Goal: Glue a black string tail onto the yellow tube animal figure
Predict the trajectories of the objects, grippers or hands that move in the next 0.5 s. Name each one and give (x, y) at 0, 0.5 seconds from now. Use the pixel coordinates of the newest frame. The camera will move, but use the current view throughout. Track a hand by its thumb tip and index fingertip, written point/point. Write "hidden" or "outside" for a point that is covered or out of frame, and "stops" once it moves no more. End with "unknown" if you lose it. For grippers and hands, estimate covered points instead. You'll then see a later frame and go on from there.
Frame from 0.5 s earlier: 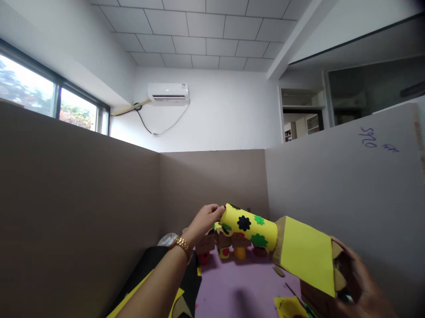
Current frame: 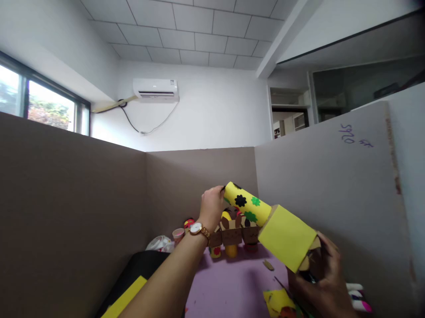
large yellow tube animal with yellow-topped cardboard head: (274, 226) (284, 213)
left hand: (224, 191)/(228, 192) (254, 178)/(256, 174)
right hand: (291, 266)/(318, 236) (284, 242)/(321, 226)

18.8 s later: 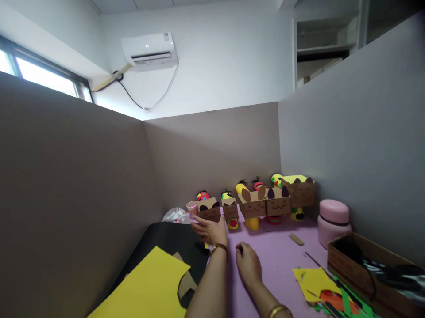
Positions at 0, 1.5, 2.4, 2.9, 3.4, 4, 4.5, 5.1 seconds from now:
left hand: (221, 214)/(193, 216) (221, 216)/(198, 208) (221, 216)/(196, 209) (220, 213)/(195, 206) (222, 215)/(197, 206) (209, 209)/(188, 205) (212, 219)/(192, 211) (252, 303)/(236, 270)

